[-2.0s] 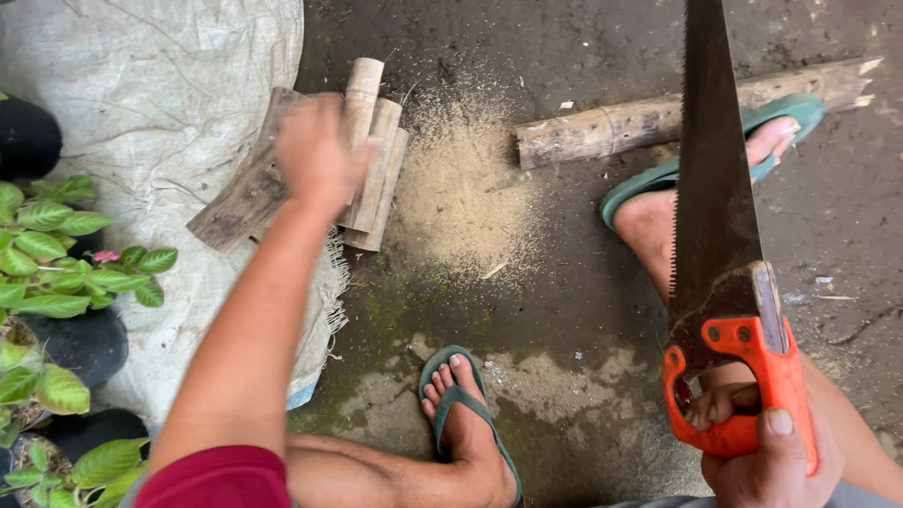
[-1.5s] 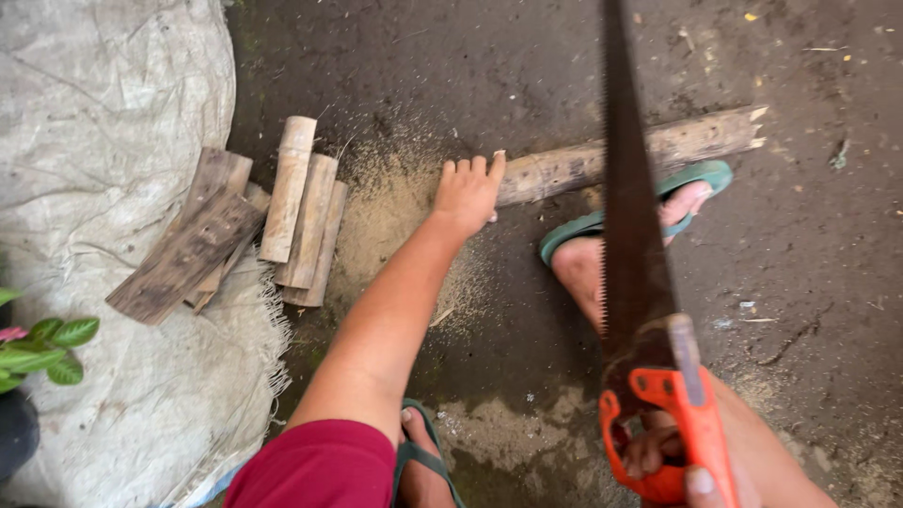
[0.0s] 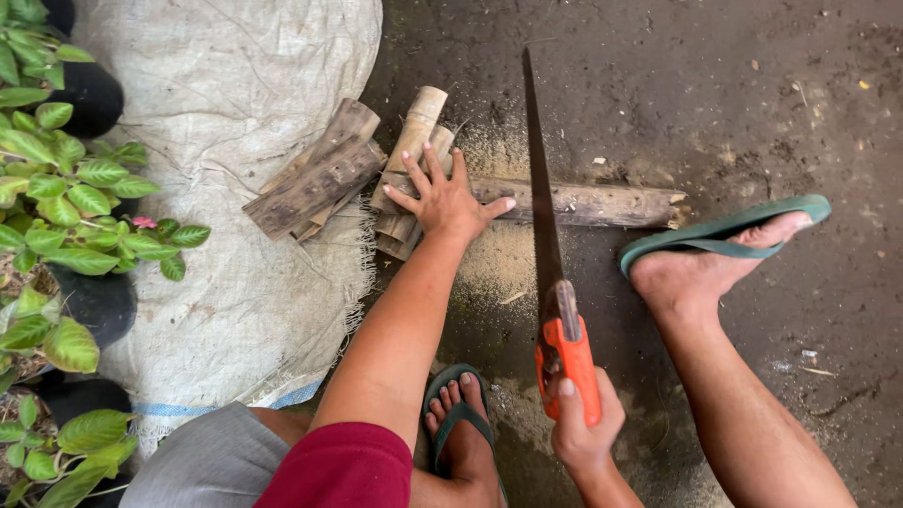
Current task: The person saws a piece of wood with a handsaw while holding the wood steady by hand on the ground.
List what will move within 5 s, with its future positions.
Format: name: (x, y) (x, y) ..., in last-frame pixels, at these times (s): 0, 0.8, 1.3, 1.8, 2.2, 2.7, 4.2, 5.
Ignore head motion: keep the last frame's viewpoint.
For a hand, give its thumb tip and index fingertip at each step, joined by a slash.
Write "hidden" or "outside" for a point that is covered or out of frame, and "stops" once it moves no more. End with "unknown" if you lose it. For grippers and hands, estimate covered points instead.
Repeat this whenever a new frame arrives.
handsaw with orange handle: (553, 268) (520, 271) (521, 273) (527, 268) (542, 278) (545, 274) (549, 284) (538, 228)
left hand: (512, 210)/(454, 150) (510, 204)/(451, 151) (513, 204)/(451, 153) (512, 215)/(473, 153) (495, 239)/(497, 187) (516, 203)/(497, 192) (503, 184)/(497, 184) (511, 179)/(501, 184)
right hand: (568, 381)/(564, 379) (516, 365)/(520, 364) (515, 367)/(518, 365) (526, 362)/(524, 366) (546, 373)/(543, 383) (557, 372)/(553, 380) (564, 376)/(558, 382) (552, 327)/(548, 337)

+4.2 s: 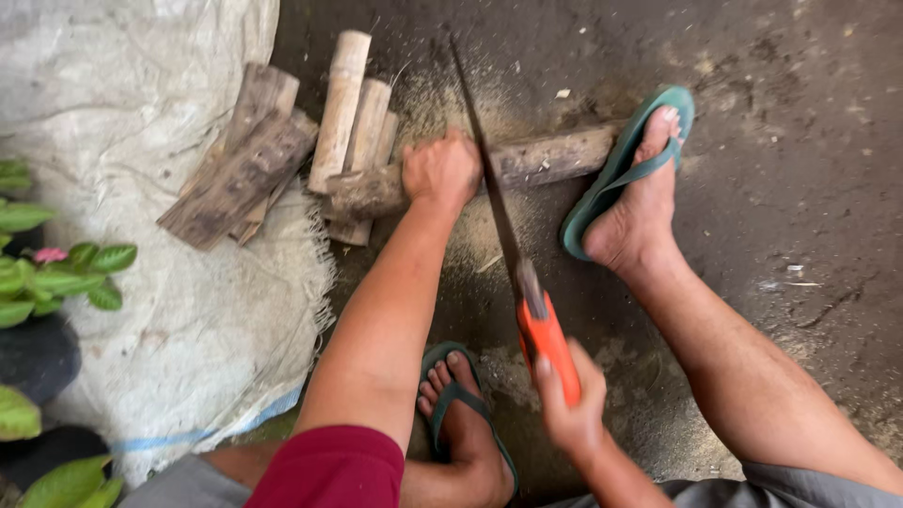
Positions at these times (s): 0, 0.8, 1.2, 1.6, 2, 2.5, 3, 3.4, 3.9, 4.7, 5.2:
handsaw with orange handle: (516, 251) (497, 191) (497, 201) (502, 194) (519, 264) (527, 274) (522, 268) (526, 246) (514, 249) (509, 245) (523, 285)
left hand: (454, 142)/(448, 141) (462, 134)/(453, 141) (454, 142)/(451, 139) (452, 191)/(447, 136) (434, 183)/(439, 140) (433, 174)/(439, 148) (428, 179)/(439, 151) (431, 182)/(441, 155) (424, 195)/(433, 155) (428, 211)/(424, 153) (430, 207)/(426, 149)
right hand: (541, 347)/(537, 352) (524, 297)/(521, 307) (521, 313)/(521, 322) (528, 283)/(524, 298) (548, 356)/(541, 357) (553, 358)/(545, 356) (550, 349)/(545, 356) (556, 337)/(550, 350) (554, 349)/(550, 362) (539, 341)/(537, 347) (554, 379)/(545, 369)

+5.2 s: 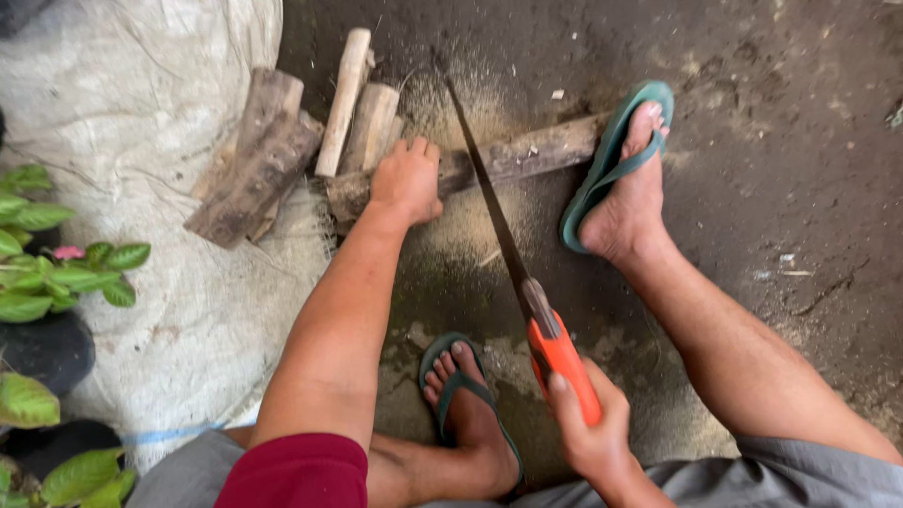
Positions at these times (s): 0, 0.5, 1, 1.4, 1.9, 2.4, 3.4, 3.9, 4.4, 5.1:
handsaw with orange handle: (521, 275) (531, 283) (544, 304) (542, 320) (531, 306) (499, 224) (485, 198) (496, 237) (511, 255) (493, 191)
long weathered bamboo pole: (470, 168) (468, 154) (471, 156) (468, 163) (465, 157) (457, 159) (454, 159) (452, 151) (457, 144) (459, 153)
left hand: (431, 205)/(425, 149) (432, 203)/(426, 148) (433, 205)/(427, 150) (431, 202)/(426, 150) (433, 193)/(427, 133) (425, 205)/(418, 149) (419, 198)/(412, 141) (417, 193)/(410, 140) (417, 186)/(412, 131) (420, 196)/(413, 141)
right hand: (552, 364)/(544, 356) (566, 369)/(554, 364) (583, 401)/(571, 388) (573, 419)/(569, 408) (588, 422)/(577, 422) (540, 320)/(534, 320) (514, 284)/(514, 285) (524, 327)/(523, 333) (543, 348)/(536, 345) (535, 300)/(527, 301)

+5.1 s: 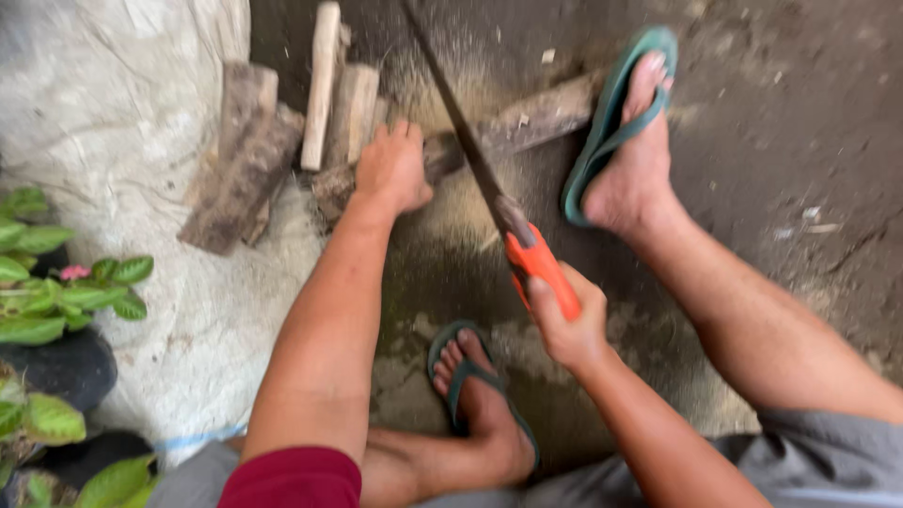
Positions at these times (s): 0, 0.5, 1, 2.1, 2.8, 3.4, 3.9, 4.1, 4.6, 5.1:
handsaw with orange handle: (491, 186) (498, 207) (487, 178) (523, 272) (481, 183) (510, 241) (535, 300) (493, 205) (490, 194) (488, 199)
right hand: (543, 296)/(536, 297) (546, 312)/(547, 322) (540, 288)/(546, 306) (568, 368)/(553, 353) (521, 287)/(522, 297) (555, 336)/(545, 327) (575, 396)/(564, 375) (546, 320)/(545, 329) (544, 301)/(543, 315) (541, 310)/(538, 317)

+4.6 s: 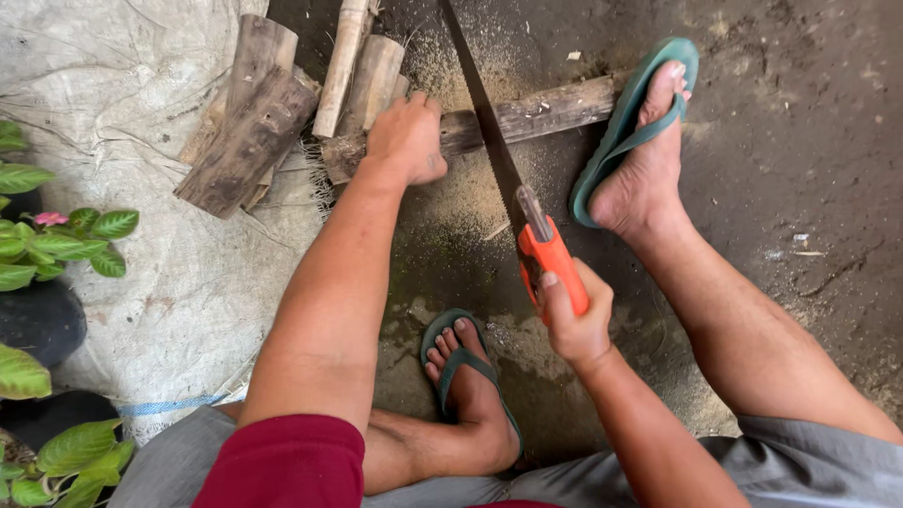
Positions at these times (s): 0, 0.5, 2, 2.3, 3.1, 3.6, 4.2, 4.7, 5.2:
handsaw with orange handle: (509, 181) (505, 186) (525, 227) (515, 263) (501, 194) (500, 193) (546, 278) (537, 274) (504, 180)
left hand: (427, 166)/(425, 123) (428, 167)/(426, 121) (425, 168)/(424, 123) (424, 159)/(425, 117) (427, 179)/(417, 120) (426, 186)/(422, 127) (437, 185)/(430, 121) stops
right hand: (553, 292)/(550, 306) (549, 300)/(543, 308) (570, 328)/(562, 332) (564, 379)/(560, 369) (547, 304)/(544, 313) (535, 304)/(540, 312) (579, 386)/(569, 358) (577, 394)/(570, 381) (549, 291)/(550, 304)

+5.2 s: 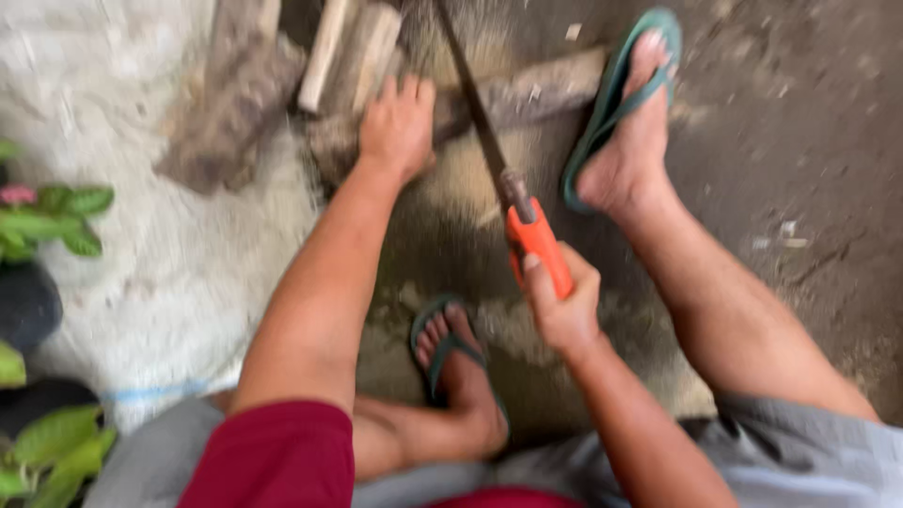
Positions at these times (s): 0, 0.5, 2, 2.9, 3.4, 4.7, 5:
handsaw with orange handle: (498, 162) (521, 249) (490, 145) (496, 171) (532, 259) (514, 206) (523, 250)
left hand: (426, 160)/(421, 98) (441, 152)/(418, 96) (457, 155)/(433, 98) stops
right hand: (540, 274)/(540, 287) (560, 361)/(557, 365) (525, 252)/(525, 266) (526, 272)/(530, 280) (563, 368)/(567, 369) (551, 318)/(551, 323) (559, 352)/(560, 355)

